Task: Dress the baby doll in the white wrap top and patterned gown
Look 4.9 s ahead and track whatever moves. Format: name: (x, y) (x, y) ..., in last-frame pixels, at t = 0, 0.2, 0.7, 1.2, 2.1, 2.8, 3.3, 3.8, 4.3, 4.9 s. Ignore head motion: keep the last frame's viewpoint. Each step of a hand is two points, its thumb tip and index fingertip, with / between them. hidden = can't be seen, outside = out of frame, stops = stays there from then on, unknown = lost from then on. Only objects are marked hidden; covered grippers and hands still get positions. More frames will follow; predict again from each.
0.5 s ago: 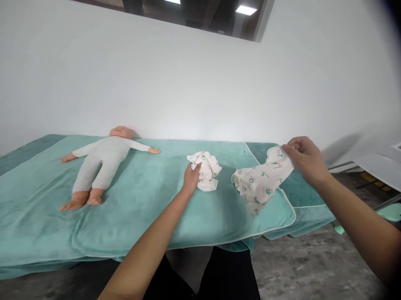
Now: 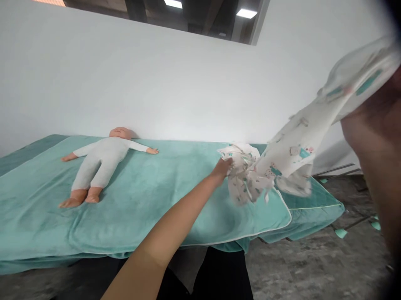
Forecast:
white printed wrap top: (231, 185) (217, 186) (181, 189) (157, 183) (163, 226) (192, 203) (186, 191) (188, 178) (187, 179) (186, 174)
patterned baby gown: (241, 161) (237, 206) (241, 199) stops
left hand: (232, 156)/(234, 156) (229, 164)/(233, 164) (176, 158)/(176, 157) (128, 153)/(138, 151) unknown

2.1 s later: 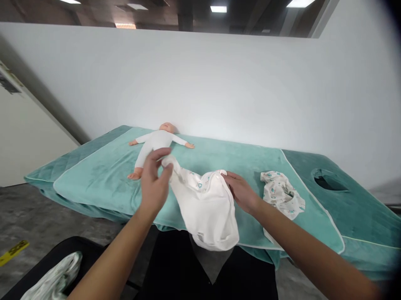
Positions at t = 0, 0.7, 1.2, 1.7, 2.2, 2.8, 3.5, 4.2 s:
white printed wrap top: (207, 207) (233, 193) (230, 180) (228, 170) (224, 172) (224, 167) (217, 176) (218, 169)
right hand: (220, 174)/(219, 181) (228, 163)/(235, 169) (238, 155)/(241, 166) (249, 154)/(243, 152) (254, 156)/(248, 153) (257, 157)/(250, 157) (238, 161)/(238, 163) (242, 164)/(244, 168)

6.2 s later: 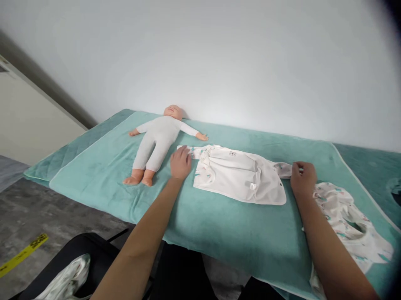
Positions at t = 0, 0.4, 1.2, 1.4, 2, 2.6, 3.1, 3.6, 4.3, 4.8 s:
white printed wrap top: (235, 175) (237, 175) (237, 185) (236, 187) (234, 179) (234, 179) (236, 182) (244, 178) stops
left hand: (191, 156)/(191, 153) (195, 162)/(193, 164) (208, 200)/(211, 200) (199, 185)/(201, 189) (187, 160)/(187, 154) (187, 160)/(186, 154) (186, 160)/(184, 153) (186, 159)/(185, 154) (192, 175)/(192, 169) (211, 194)/(212, 192)
right hand: (294, 165)/(292, 165) (251, 197)/(248, 190) (269, 212)/(262, 212) (273, 200)/(269, 195) (290, 172)/(294, 167) (278, 174)/(277, 168) (288, 174)/(282, 169) (217, 154)/(218, 156) (220, 148)/(218, 151) (214, 157)/(213, 156)

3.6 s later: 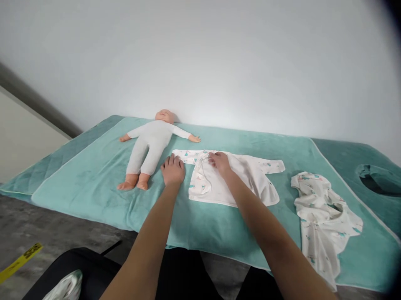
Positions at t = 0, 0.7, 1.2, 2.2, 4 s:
white printed wrap top: (237, 175) (239, 177) (238, 177) (237, 178) (211, 179)
left hand: (180, 161)/(180, 157) (188, 176)/(187, 170) (208, 192)/(208, 190) (188, 192)/(197, 184) unknown
right hand: (210, 154)/(212, 156) (213, 148)/(211, 152) (208, 157)/(206, 156) (204, 164)/(200, 160) (179, 132)/(183, 130)

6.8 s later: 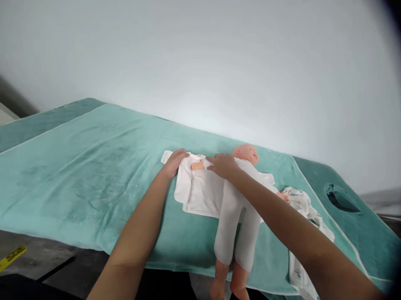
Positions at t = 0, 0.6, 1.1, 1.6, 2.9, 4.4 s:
baby doll: (239, 195) (237, 189) (232, 182) (225, 182) (224, 182) (205, 176)
white printed wrap top: (207, 192) (203, 193) (200, 191) (206, 185) (225, 174) (237, 184)
left hand: (191, 157)/(187, 159) (207, 165)/(200, 168) (206, 165)/(200, 168) (228, 149)/(219, 153) (236, 198)/(238, 195) (231, 161)/(234, 163)
right hand: (207, 166)/(206, 158) (243, 173)/(245, 171) (242, 177)/(242, 175) (236, 178)/(236, 174) (238, 178)/(231, 169) (275, 168)/(262, 168)

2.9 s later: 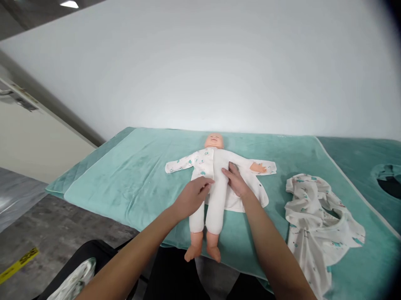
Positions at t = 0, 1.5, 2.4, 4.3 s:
baby doll: (212, 175) (198, 172) (205, 176) (219, 159)
white printed wrap top: (204, 167) (228, 176) (210, 171) (220, 155)
left hand: (210, 186)/(214, 184) (222, 155)/(227, 156) (201, 153)/(205, 156) (196, 162)/(197, 162)
right hand: (222, 169)/(220, 162) (262, 154)/(252, 156) (229, 194)/(212, 183) outside/(235, 247)

